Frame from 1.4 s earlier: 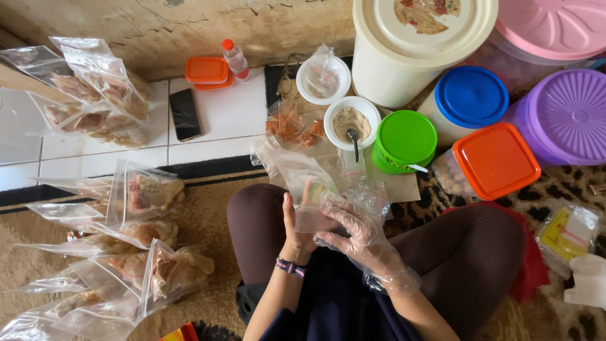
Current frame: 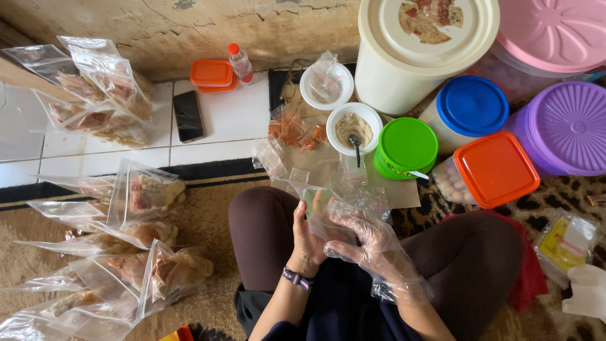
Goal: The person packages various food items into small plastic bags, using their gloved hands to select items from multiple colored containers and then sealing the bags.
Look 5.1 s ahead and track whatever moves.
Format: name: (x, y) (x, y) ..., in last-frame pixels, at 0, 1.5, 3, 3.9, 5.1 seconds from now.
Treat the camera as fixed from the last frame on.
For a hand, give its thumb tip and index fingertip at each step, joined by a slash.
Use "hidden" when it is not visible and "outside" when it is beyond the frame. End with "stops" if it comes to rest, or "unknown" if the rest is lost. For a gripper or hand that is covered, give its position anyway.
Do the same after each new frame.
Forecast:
left hand: (302, 201)/(320, 188) (308, 200)/(325, 188) (316, 203)/(326, 189) (314, 202)/(327, 189) (325, 206)/(332, 193)
right hand: (325, 242)/(332, 217) (331, 240)/(337, 221) (342, 234)/(344, 221) (339, 236)/(345, 221) (355, 226)/(359, 228)

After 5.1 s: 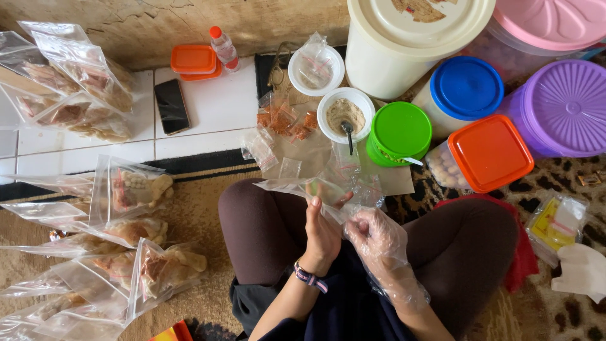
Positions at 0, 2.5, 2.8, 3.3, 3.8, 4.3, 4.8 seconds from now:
clear plastic zip bag: (314, 196) (370, 263) (387, 268) (384, 232) (387, 219) (354, 196) (296, 167)
left hand: (318, 198)/(325, 184) (365, 250)/(334, 202) (395, 259)/(346, 209) (390, 241)/(336, 202) (417, 270)/(363, 217) (369, 221)/(339, 192) (302, 168)/(295, 159)
right hand: (349, 218)/(353, 220) (364, 287)/(363, 251) (349, 287)/(344, 255) (370, 259)/(366, 236) (375, 252)/(370, 233) (320, 246)/(310, 223) (313, 229)/(301, 207)

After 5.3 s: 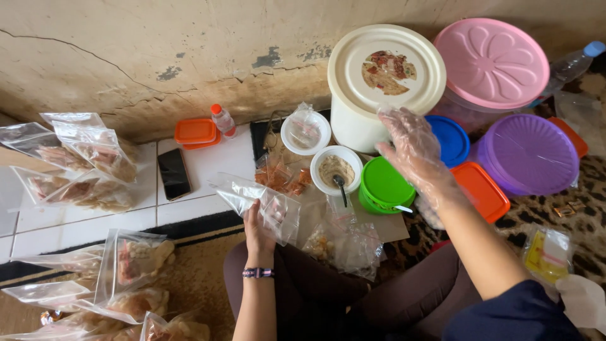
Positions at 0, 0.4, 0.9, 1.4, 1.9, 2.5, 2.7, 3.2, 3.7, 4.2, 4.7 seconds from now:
clear plastic zip bag: (260, 206) (261, 205) (261, 203) (263, 202) (264, 204) (264, 203) (264, 204) (268, 202) (264, 208) (263, 219) (300, 233)
large cream bucket lid: (387, 73) (393, 70) (488, 61) stops
long curved cracker: hidden hidden hidden hidden hidden hidden hidden hidden (353, 131) (318, 224) (302, 237)
long curved cracker: hidden hidden hidden hidden hidden hidden hidden hidden (394, 153) (337, 269) (396, 276)
left hand: (256, 197)/(247, 205) (257, 199)/(244, 212) (262, 200)/(248, 204) (265, 198)/(257, 196) (264, 201)/(256, 201) (266, 200)/(257, 199) (267, 201)/(257, 201) (270, 198)/(260, 196) (256, 204)/(258, 199) (246, 219)/(266, 206) (287, 234)/(298, 223)
right hand: (377, 147)/(379, 116) (397, 125)/(395, 110) (489, 113)/(489, 98) (388, 95)/(386, 72) (360, 107)/(345, 95) (369, 77)/(363, 80) (365, 107)/(365, 107) (346, 106)/(347, 107) (369, 121)/(363, 110) (329, 231)/(340, 219) (403, 247)/(398, 246)

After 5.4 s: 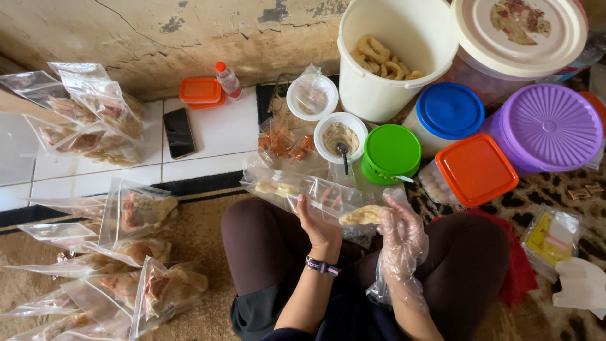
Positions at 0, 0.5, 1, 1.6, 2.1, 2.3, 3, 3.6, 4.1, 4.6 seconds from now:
clear plastic zip bag: (303, 193) (302, 193) (307, 194) (315, 193) (309, 195) (306, 193) (247, 176) (253, 175) stops
large cream bucket lid: (519, 23) (519, 23) (519, 23) (519, 23) (519, 23) (519, 23) (519, 23) (492, 20) (401, 27) (399, 27)
long curved cracker: (276, 189) (277, 186) (274, 186) (294, 179) (302, 190) (298, 184) (236, 159) (239, 156) stops
long curved cracker: (364, 216) (337, 211) (321, 197) (297, 193) (288, 198) (280, 186) (221, 161) (224, 158) stops
left hand: (302, 196)/(301, 188) (310, 197)/(292, 191) (306, 196)/(286, 192) (323, 199)/(296, 194) (270, 188)/(283, 176) (283, 188)/(298, 182) (229, 164)/(242, 160) (231, 158)/(246, 159) stops
right hand: (384, 212)/(390, 206) (343, 219)/(343, 212) (340, 213)/(342, 204) (326, 202)/(319, 180) (298, 207)/(285, 187) (309, 203)/(294, 184) (418, 133)/(421, 110) (463, 73)/(468, 62) (403, 87)/(404, 80) (494, 141)/(515, 114)

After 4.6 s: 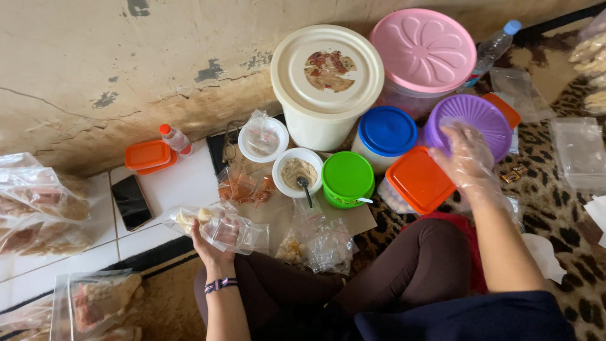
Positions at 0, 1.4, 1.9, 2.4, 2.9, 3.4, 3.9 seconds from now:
round purple ribbed lid: (472, 128) (458, 82) (409, 47) stops
handful of small pale snack pieces: hidden hidden hidden hidden (446, 145) (449, 146) (293, 247)
right hand: (430, 153)/(440, 128) (469, 104)/(472, 95) (441, 142)/(442, 124) (442, 152)/(433, 146) (440, 154)/(433, 148) (441, 148)/(439, 142) (282, 236)/(276, 228)

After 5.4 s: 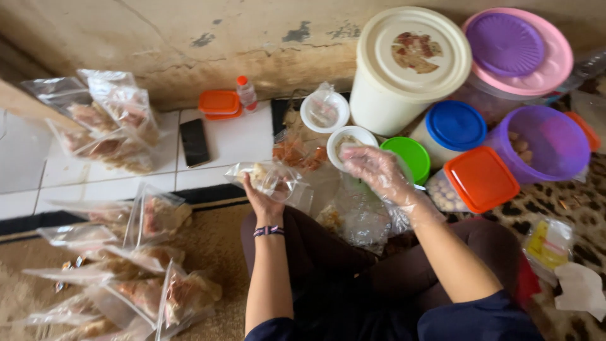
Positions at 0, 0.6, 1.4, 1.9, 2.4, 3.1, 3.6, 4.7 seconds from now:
long curved cracker: (245, 177) (242, 172) (247, 167) (251, 165) (250, 168) stops
round purple ribbed lid: (504, 44) (504, 44) (509, 32) (582, 153) (546, 130) (557, 131) stops
square orange lid: (481, 178) (481, 178) (481, 178) (481, 178) (481, 178) (481, 178) (474, 179) (537, 138)
right hand: (347, 166)/(344, 151) (508, 83)/(512, 81) (535, 54)/(556, 47) outside (576, 150)/(581, 147) (574, 155)/(590, 158) (465, 213)/(469, 197) (534, 176)/(530, 161)

